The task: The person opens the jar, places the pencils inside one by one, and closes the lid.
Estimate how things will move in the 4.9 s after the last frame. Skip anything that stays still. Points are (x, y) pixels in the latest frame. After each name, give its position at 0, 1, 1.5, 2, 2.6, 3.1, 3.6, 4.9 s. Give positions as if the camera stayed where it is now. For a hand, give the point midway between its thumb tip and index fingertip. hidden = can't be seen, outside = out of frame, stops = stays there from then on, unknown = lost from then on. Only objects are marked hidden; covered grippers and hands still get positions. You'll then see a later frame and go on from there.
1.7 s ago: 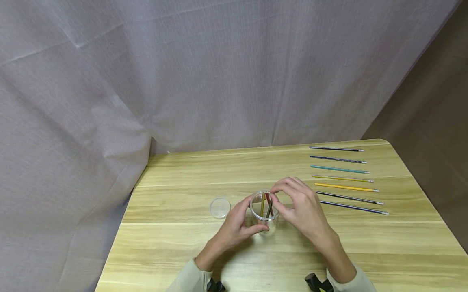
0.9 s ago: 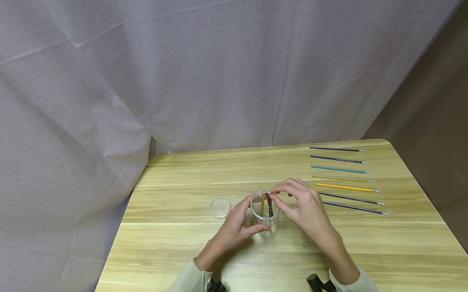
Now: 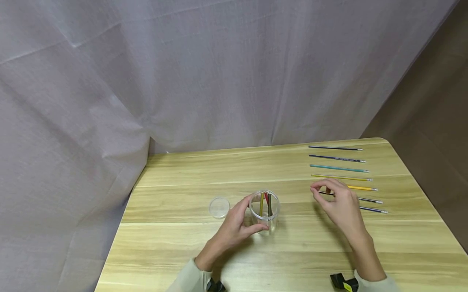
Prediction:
navy blue pencil: (353, 207) (353, 207) (354, 208) (353, 210) (346, 206) (335, 195) (331, 194) (312, 194)
right hand: (319, 189) (344, 201) (344, 202) (344, 202) (340, 196) (340, 190) (340, 187) (327, 189)

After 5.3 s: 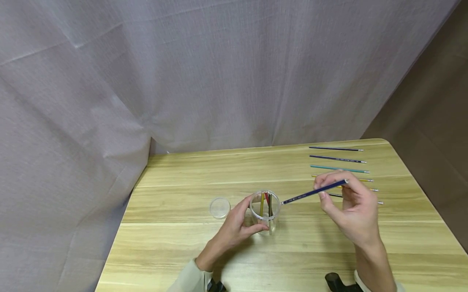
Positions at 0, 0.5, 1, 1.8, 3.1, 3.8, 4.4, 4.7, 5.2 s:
navy blue pencil: (314, 192) (311, 191) (296, 193) (282, 193) (269, 204) (266, 207) stops
right hand: (328, 188) (325, 188) (308, 188) (296, 178) (279, 189) (276, 192) (288, 186) (304, 183) (321, 181)

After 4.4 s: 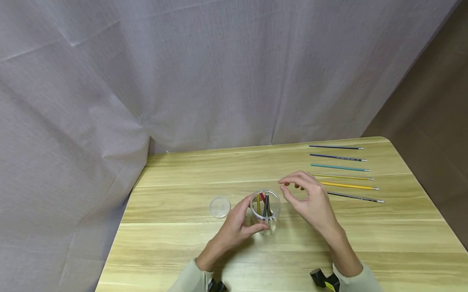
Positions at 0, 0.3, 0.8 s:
right hand: (288, 186) (304, 183) (322, 180)

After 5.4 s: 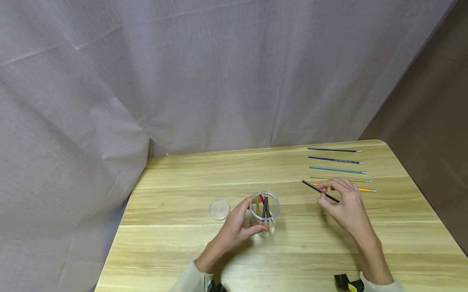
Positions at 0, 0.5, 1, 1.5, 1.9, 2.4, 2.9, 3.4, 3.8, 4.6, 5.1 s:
black pencil with yellow stripes: (332, 198) (329, 196) (327, 194) (320, 189) (318, 195) (315, 194) (297, 196) (280, 200) (273, 204) (276, 206) (273, 209)
right hand: (328, 191) (327, 189) (328, 188) (327, 189) (326, 190) (324, 189) (308, 193) (291, 198) (283, 203) (281, 204) (278, 200)

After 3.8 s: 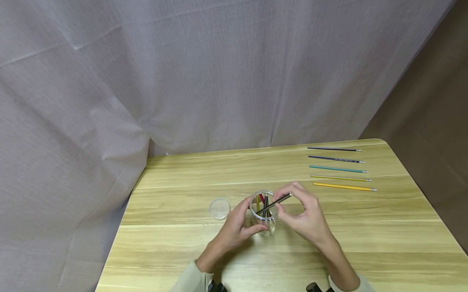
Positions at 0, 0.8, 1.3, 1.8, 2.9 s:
right hand: (283, 203) (282, 203) (279, 200) (282, 192) unknown

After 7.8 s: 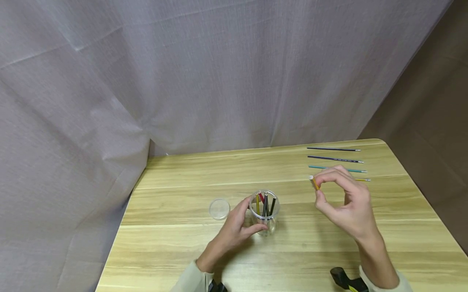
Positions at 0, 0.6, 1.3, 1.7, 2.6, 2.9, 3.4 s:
bright yellow pencil: (317, 187) (308, 193) (294, 191) (279, 197) (270, 207) (270, 209) (274, 209)
right hand: (324, 188) (316, 191) (304, 190) (288, 196) (276, 206) (276, 207) (282, 207)

